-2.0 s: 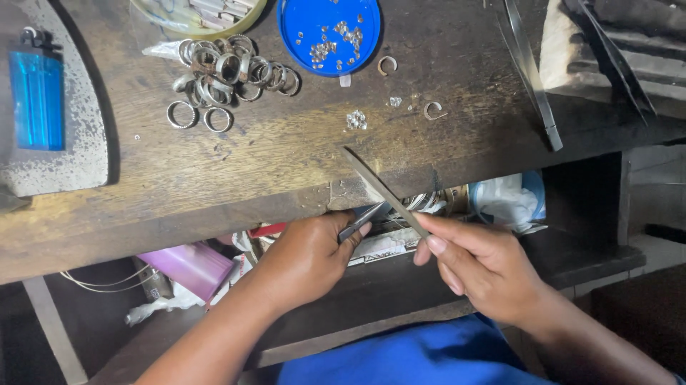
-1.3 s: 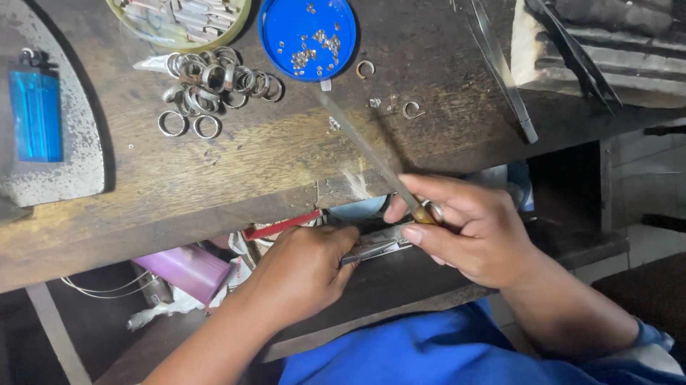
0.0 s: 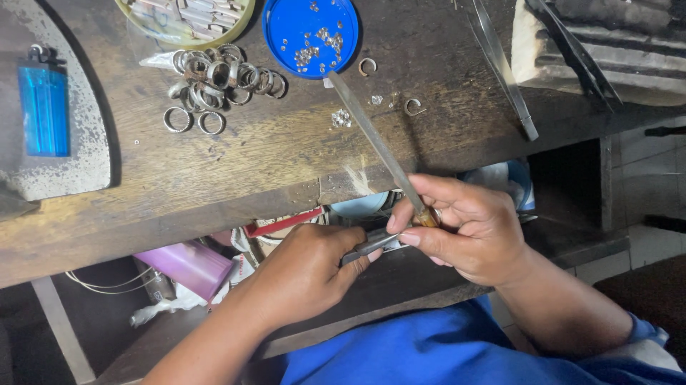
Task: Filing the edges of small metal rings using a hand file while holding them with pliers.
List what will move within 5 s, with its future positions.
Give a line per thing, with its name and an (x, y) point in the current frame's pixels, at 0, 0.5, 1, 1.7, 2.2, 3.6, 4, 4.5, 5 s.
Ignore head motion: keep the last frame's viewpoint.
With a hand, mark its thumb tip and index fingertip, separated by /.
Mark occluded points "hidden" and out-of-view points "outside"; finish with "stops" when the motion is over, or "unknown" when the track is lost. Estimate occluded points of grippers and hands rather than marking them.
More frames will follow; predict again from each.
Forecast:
metal hand file with wooden handle: (398, 174) (398, 160) (421, 238) (385, 184) (373, 189) (387, 168) (422, 234) (414, 226) (404, 215)
steel needle-nose pliers: (362, 247) (359, 239) (346, 220) (351, 237) (351, 247) (347, 232) (343, 222) stops
left hand: (378, 258)/(357, 260) (369, 245)/(351, 255) (360, 224)/(349, 238) (365, 246)/(346, 257) (370, 257)/(345, 266) (362, 238)/(363, 235) (358, 224)/(348, 241) stops
right hand: (407, 240)/(409, 174) (408, 226)/(413, 163) (448, 260)/(425, 231) (403, 233)/(394, 178) (391, 236)/(390, 185) (395, 219)/(395, 166) (450, 256)/(427, 227) (443, 250)/(422, 219) (430, 239)/(411, 210)

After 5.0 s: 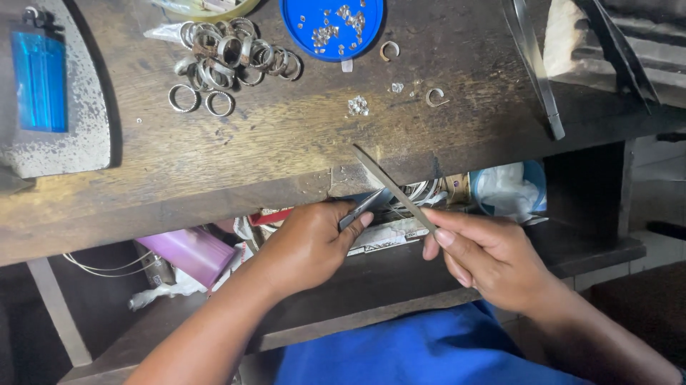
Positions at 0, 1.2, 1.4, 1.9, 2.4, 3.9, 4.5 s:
metal hand file with wooden handle: (417, 213) (396, 187) (398, 183) (394, 182) (420, 193) (427, 222) (418, 167)
steel needle-nose pliers: (353, 215) (362, 243) (362, 243) (361, 242) (350, 216) (355, 216) (364, 235)
left hand: (369, 220)/(354, 238) (380, 255)/(357, 261) (379, 255)/(357, 259) (381, 253)/(354, 258) (367, 219)/(356, 233) (369, 219)/(356, 235) (364, 244)/(361, 247)
right hand: (444, 239)/(426, 208) (406, 236)/(413, 188) (406, 235)/(414, 184) (403, 236)/(411, 186) (444, 237)/(432, 194) (451, 251)/(433, 217) (423, 226)/(428, 181)

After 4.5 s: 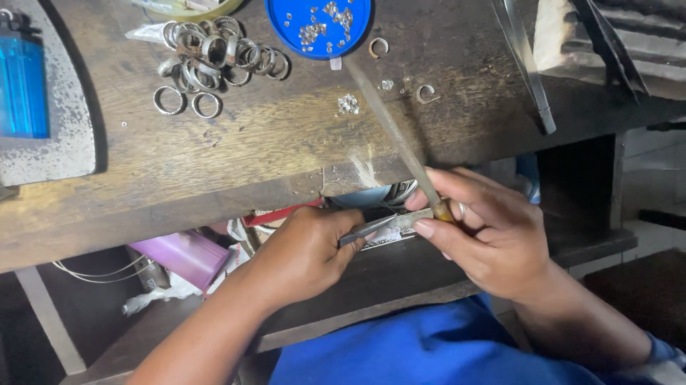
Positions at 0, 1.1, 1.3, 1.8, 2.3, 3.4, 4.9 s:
metal hand file with wooden handle: (412, 163) (393, 180) (392, 180) (396, 174) (393, 174) (424, 228) (386, 183)
steel needle-nose pliers: (359, 232) (361, 243) (360, 242) (360, 237) (359, 238) (347, 213) (357, 241)
left hand: (359, 242)/(356, 244) (378, 253)/(358, 253) (376, 252)/(356, 254) (377, 249)/(357, 252) (376, 248)/(360, 249) (363, 217)/(353, 231) (375, 251)/(354, 256)
right hand: (418, 222)/(422, 177) (400, 236)/(402, 184) (398, 236)/(401, 183) (403, 230)/(410, 179) (399, 227)/(404, 177) (453, 255)/(432, 224) (400, 234)/(407, 186)

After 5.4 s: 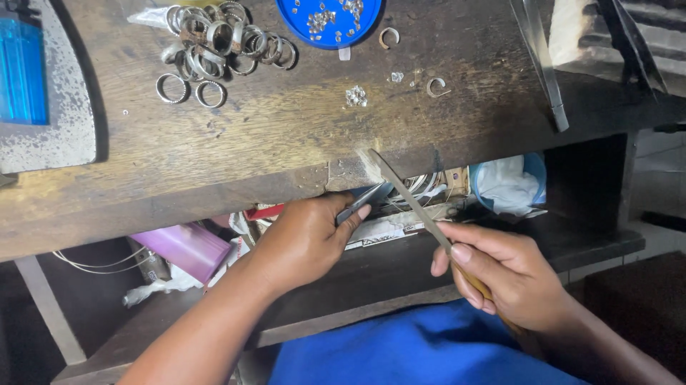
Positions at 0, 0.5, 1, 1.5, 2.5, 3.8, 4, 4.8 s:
metal hand file with wooden handle: (432, 228) (426, 222) (459, 210) (394, 188) (399, 174) (426, 213) (422, 204) (434, 120)
steel needle-nose pliers: (350, 210) (353, 210) (352, 210) (362, 238) (360, 229) (353, 210) (351, 208) (362, 236)
left hand: (366, 213)/(360, 218) (365, 213)/(360, 219) (364, 215)/(356, 218) (380, 248)/(356, 254) (371, 240)/(353, 246) (365, 212)/(357, 222) (364, 213)/(358, 219) (382, 243)/(360, 247)
right hand: (460, 255)/(437, 222) (455, 248)/(435, 217) (488, 239)/(468, 205) (411, 233)/(418, 189) (408, 223)/(417, 178) (456, 237)/(435, 206) (453, 231)/(431, 198) (434, 180)/(436, 110)

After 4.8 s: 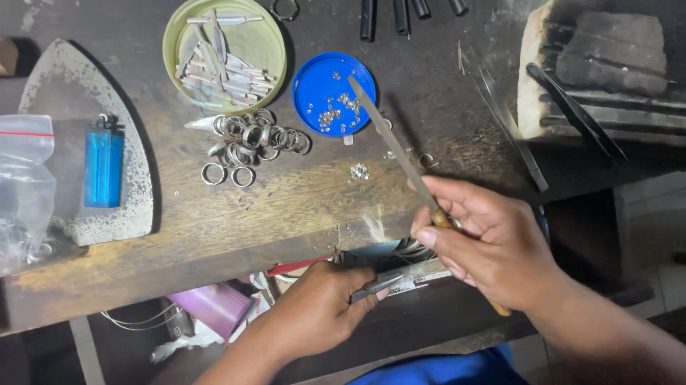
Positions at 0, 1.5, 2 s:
metal hand file with wooden handle: (420, 189) (417, 145) (378, 128)
steel needle-nose pliers: (367, 290) (369, 304) (371, 310)
left hand: (385, 296)/(366, 300) (381, 308)/(366, 308) (378, 318)/(367, 308)
right hand: (424, 239)/(421, 181) (409, 180)/(404, 130) (373, 171)/(378, 119)

